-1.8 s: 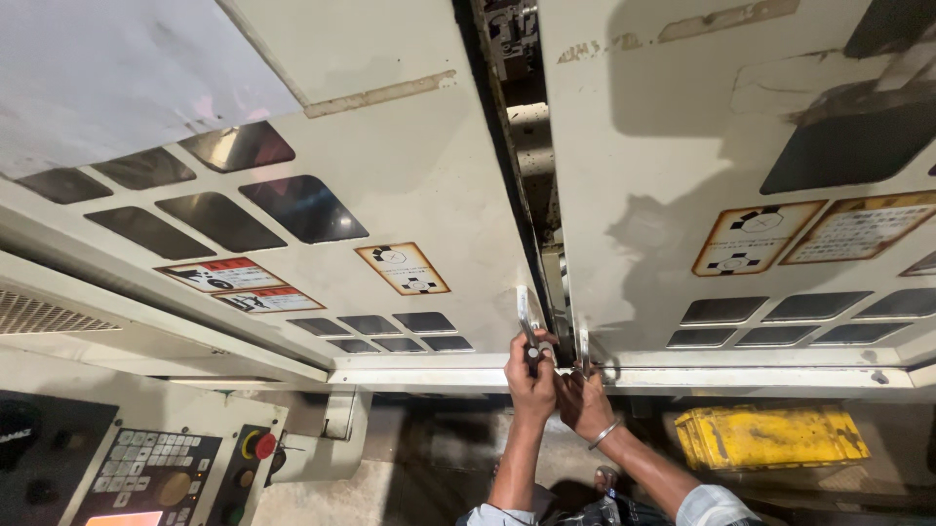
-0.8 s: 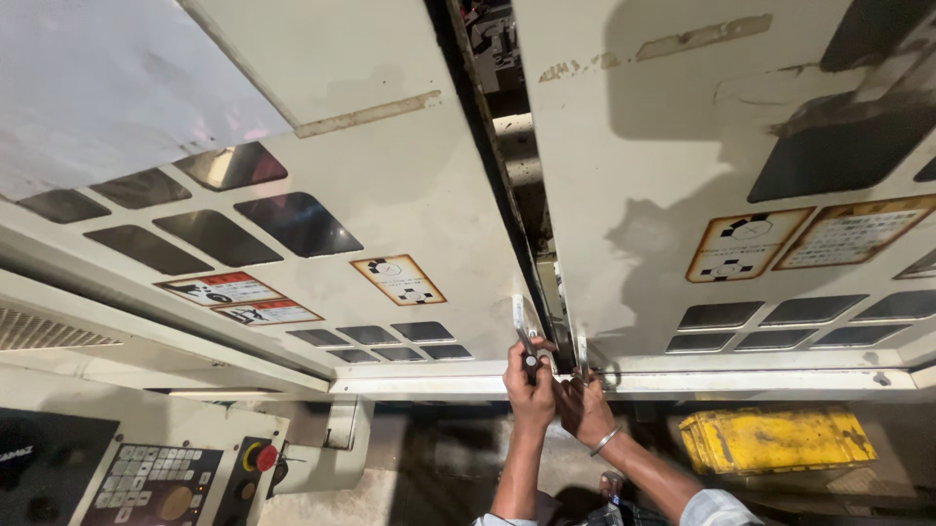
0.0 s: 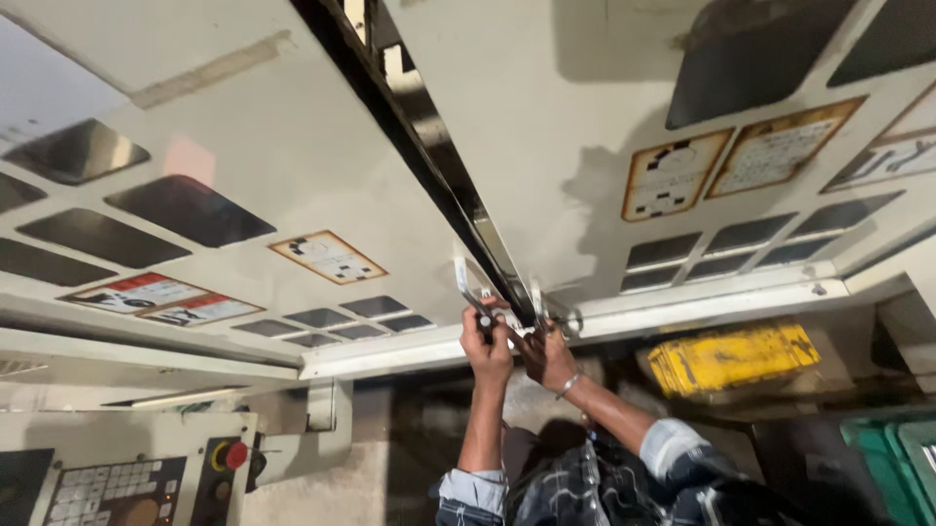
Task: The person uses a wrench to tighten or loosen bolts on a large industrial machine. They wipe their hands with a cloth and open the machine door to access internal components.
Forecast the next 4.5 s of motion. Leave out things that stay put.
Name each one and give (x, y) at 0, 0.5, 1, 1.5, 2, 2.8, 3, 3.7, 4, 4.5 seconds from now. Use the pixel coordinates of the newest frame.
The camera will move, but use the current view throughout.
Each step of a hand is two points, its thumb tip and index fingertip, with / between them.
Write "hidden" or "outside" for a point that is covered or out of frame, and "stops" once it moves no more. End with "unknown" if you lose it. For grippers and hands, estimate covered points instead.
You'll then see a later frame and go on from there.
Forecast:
cream sliding machine door with red warning labels: (241, 202) (241, 202) (241, 202) (241, 202) (241, 202) (241, 202) (257, 207) (243, 242) (189, 278) (243, 323)
cream sliding machine door with orange warning labels: (658, 139) (658, 139) (658, 139) (658, 139) (658, 139) (658, 139) (672, 147) (723, 175) (755, 209) (786, 225)
dark unmachined steel rod: (486, 324) (498, 318) (501, 318) (498, 316) (494, 318) (492, 322) (492, 320) (453, 313) (365, 351) (293, 361)
dark unmachined steel rod: hidden hidden hidden hidden (534, 332) (532, 339) (531, 337) (583, 309) (656, 296) (741, 281)
left hand: (499, 319)/(492, 303) (507, 315)/(501, 295) (513, 312)/(506, 293) (514, 312)/(506, 293) (512, 313)/(504, 296) (509, 315)/(501, 300) (511, 311)/(503, 298) (473, 298)/(471, 302) (355, 318)/(352, 315) (246, 346)/(260, 336)
right hand: (524, 348)/(504, 331) (531, 346)/(520, 336) (533, 346)/(523, 334) (532, 344)/(522, 328) (529, 343)/(518, 324) (531, 346)/(515, 322) (532, 348)/(517, 327) (566, 318)/(562, 298) (639, 294)/(669, 260) (729, 273)/(765, 240)

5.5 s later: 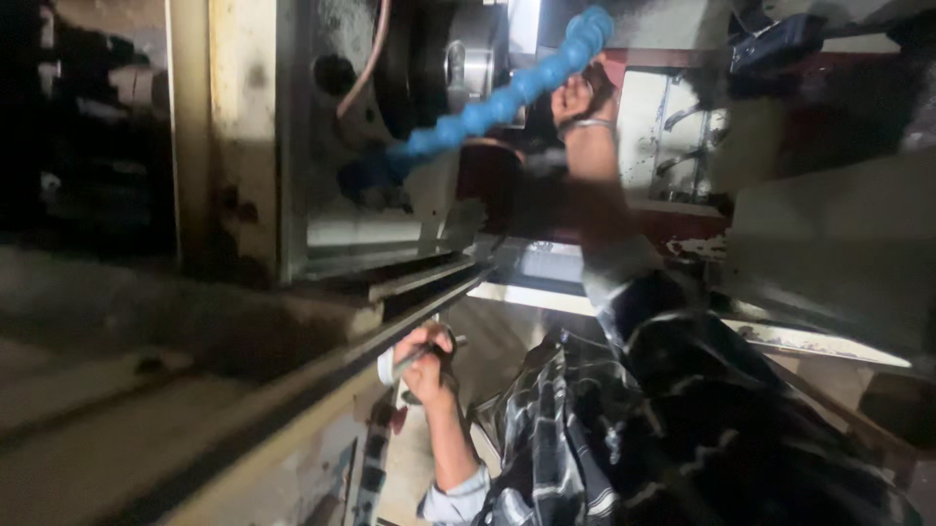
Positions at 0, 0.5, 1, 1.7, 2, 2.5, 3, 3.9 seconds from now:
dark unmachined steel rod: (436, 358) (448, 367) (458, 366) (452, 361) (543, 338) (767, 349) outside outside
dark unmachined steel rod: (592, 76) (562, 81) (553, 81) (541, 83) hidden hidden hidden hidden
left hand: (421, 363)/(425, 336) (431, 386)/(442, 370) (444, 385)/(453, 373) (436, 377)/(443, 352) (567, 332)/(544, 316) (875, 383)/(885, 369) outside outside
right hand: (561, 59)/(585, 35) (640, 27)/(693, 3) (579, 72)/(625, 49) (563, 98)/(578, 80) (598, 262)/(592, 252) outside outside outside

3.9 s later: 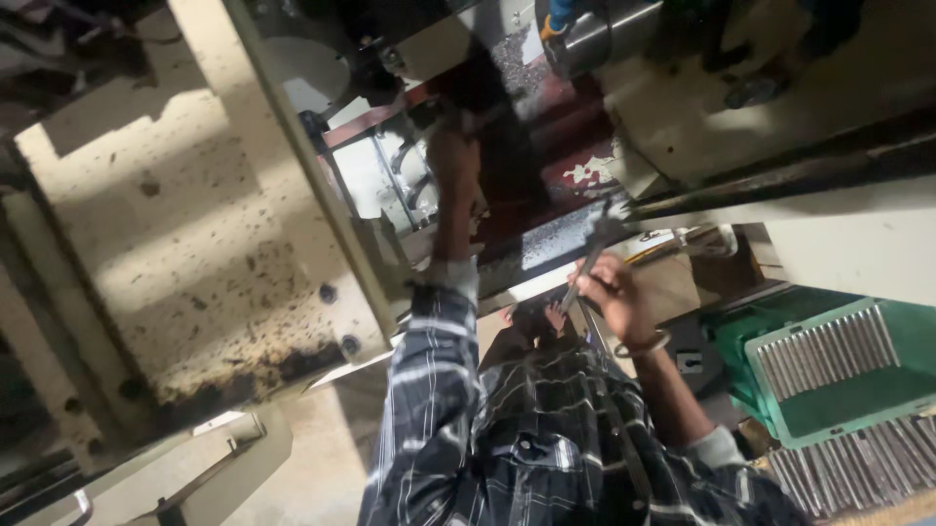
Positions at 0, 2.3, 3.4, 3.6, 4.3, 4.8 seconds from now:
dark unmachined steel rod: (585, 270) (493, 76) hidden hidden hidden hidden
pair of shiny machined steel rods: hidden hidden (538, 293) (566, 261) (671, 434) (690, 466)
small metal snap gauge: hidden hidden hidden hidden (650, 354) (646, 330)
left hand: (475, 116)/(469, 88) (513, 247)/(499, 230) (523, 259)/(527, 252) (500, 239)/(509, 238) (676, 363)/(636, 330) (672, 324)/(668, 311)
right hand: (576, 274)/(575, 264) (452, 101)/(438, 43) (594, 268)/(588, 266) (557, 250)/(549, 255) (671, 428)/(651, 432) (689, 460)/(671, 460)

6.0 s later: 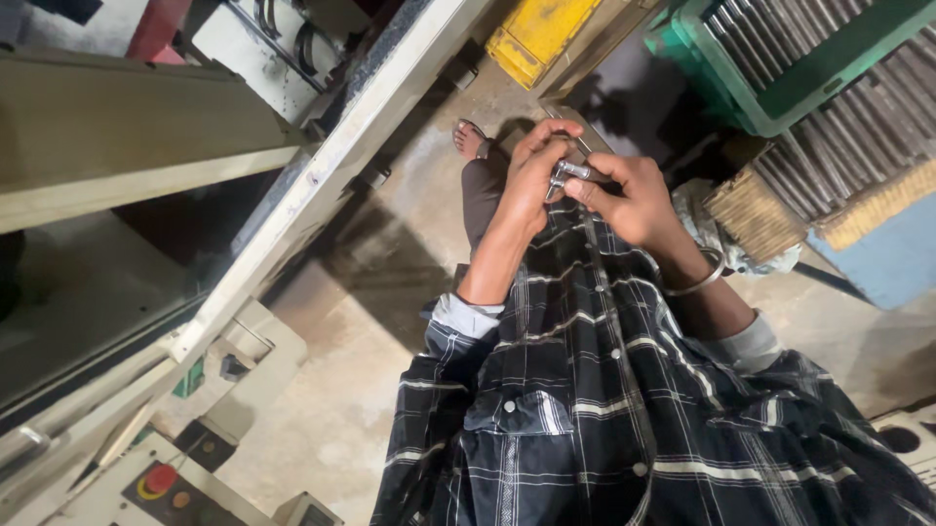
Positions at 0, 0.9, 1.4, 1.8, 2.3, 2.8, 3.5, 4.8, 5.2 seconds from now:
pair of shiny machined steel rods: (576, 175) (564, 167) (554, 176) (535, 176) (535, 174) (541, 186) (529, 171) (516, 175) (520, 178)
small metal snap gauge: (556, 178) (539, 169) (536, 178) (519, 174) (520, 180) (520, 166) (511, 181) (500, 178) (502, 186)
left hand: (565, 147)/(575, 135) (550, 125)/(555, 115) (546, 141)/(547, 124) (526, 129)/(528, 120) (530, 142)/(536, 131) (509, 134)/(507, 120) (518, 146)/(522, 131) (503, 139)/(505, 123) (507, 149)/(511, 137)
right hand: (569, 187)/(576, 186) (554, 178)/(562, 181) (544, 184)/(558, 185) (533, 187)/(550, 183) (530, 188)/(535, 194) (540, 192)/(548, 195) (515, 186)/(516, 190) stops

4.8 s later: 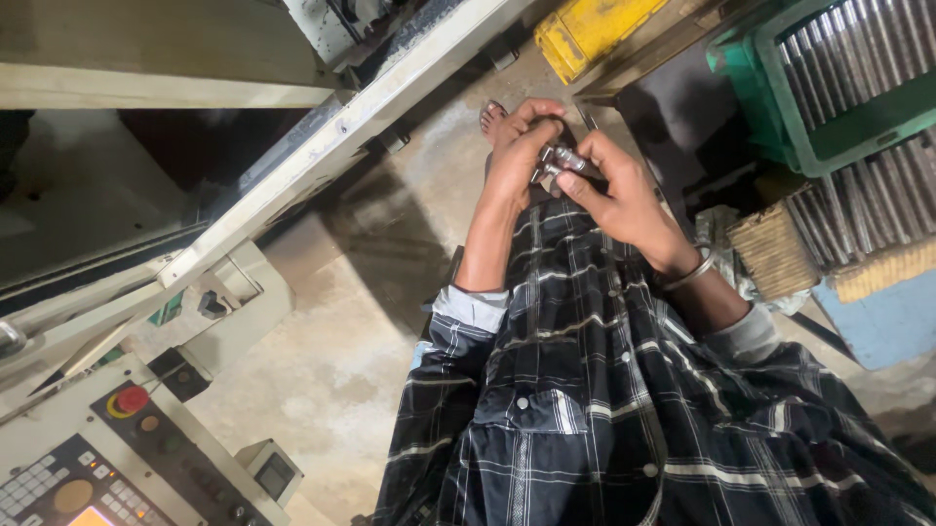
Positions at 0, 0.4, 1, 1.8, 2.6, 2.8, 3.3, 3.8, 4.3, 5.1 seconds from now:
small metal snap gauge: (543, 164) (545, 173) (537, 160) (543, 167) (545, 163) (545, 165) (526, 153) (544, 165) (544, 169) (543, 158)
left hand: (555, 125)/(561, 110) (558, 136)/(565, 125) (545, 121)/(549, 107) (556, 130)/(561, 117) (559, 124)/(567, 109) (560, 129)/(567, 115) (537, 114)/(537, 100) (562, 128)/(567, 114) (554, 128)/(559, 116) (557, 118)/(563, 102)

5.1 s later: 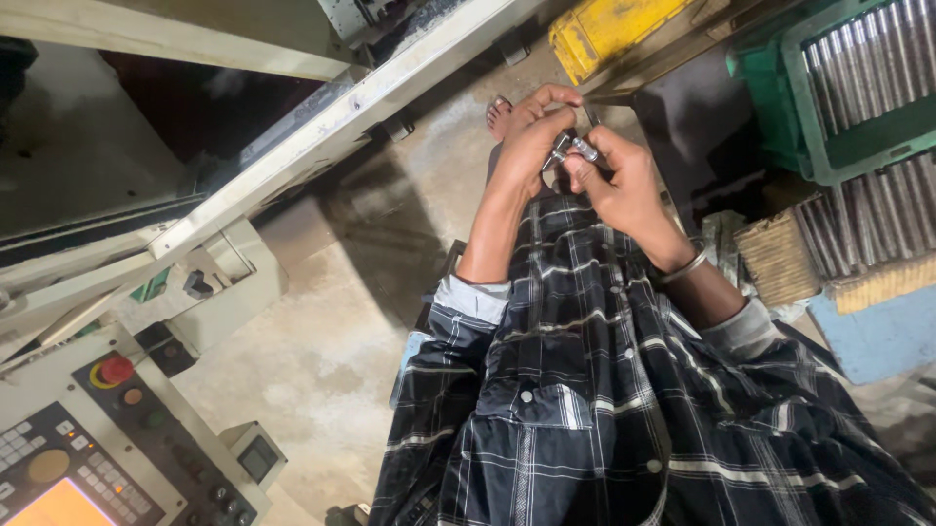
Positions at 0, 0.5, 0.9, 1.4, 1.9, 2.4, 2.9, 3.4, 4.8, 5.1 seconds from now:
pair of shiny machined steel rods: (582, 150) (603, 156) (628, 158) (648, 161) (660, 169) (672, 165) (745, 149) (725, 164) (694, 128) (861, 177)
small metal snap gauge: (556, 152) (543, 142) (592, 146) (622, 151) (624, 145) (636, 151) (653, 110) (676, 136) (626, 145) (561, 135)
left hand: (573, 113)/(581, 96) (562, 100)/(566, 85) (617, 110)/(629, 101) (655, 115)/(664, 108) (662, 109)/(671, 97) (674, 123)/(688, 113) (686, 84)/(687, 80) (696, 121)/(699, 110) (641, 110)/(645, 115) (571, 103)/(582, 107)
right hand: (570, 161)/(577, 167) (591, 164)/(600, 162) (614, 161)/(613, 164) (629, 157)/(634, 155) (647, 159)/(645, 166) (655, 149)/(654, 158) (753, 127)/(725, 123) (711, 158)/(726, 145) (680, 129)/(690, 111) (841, 172)/(846, 158)

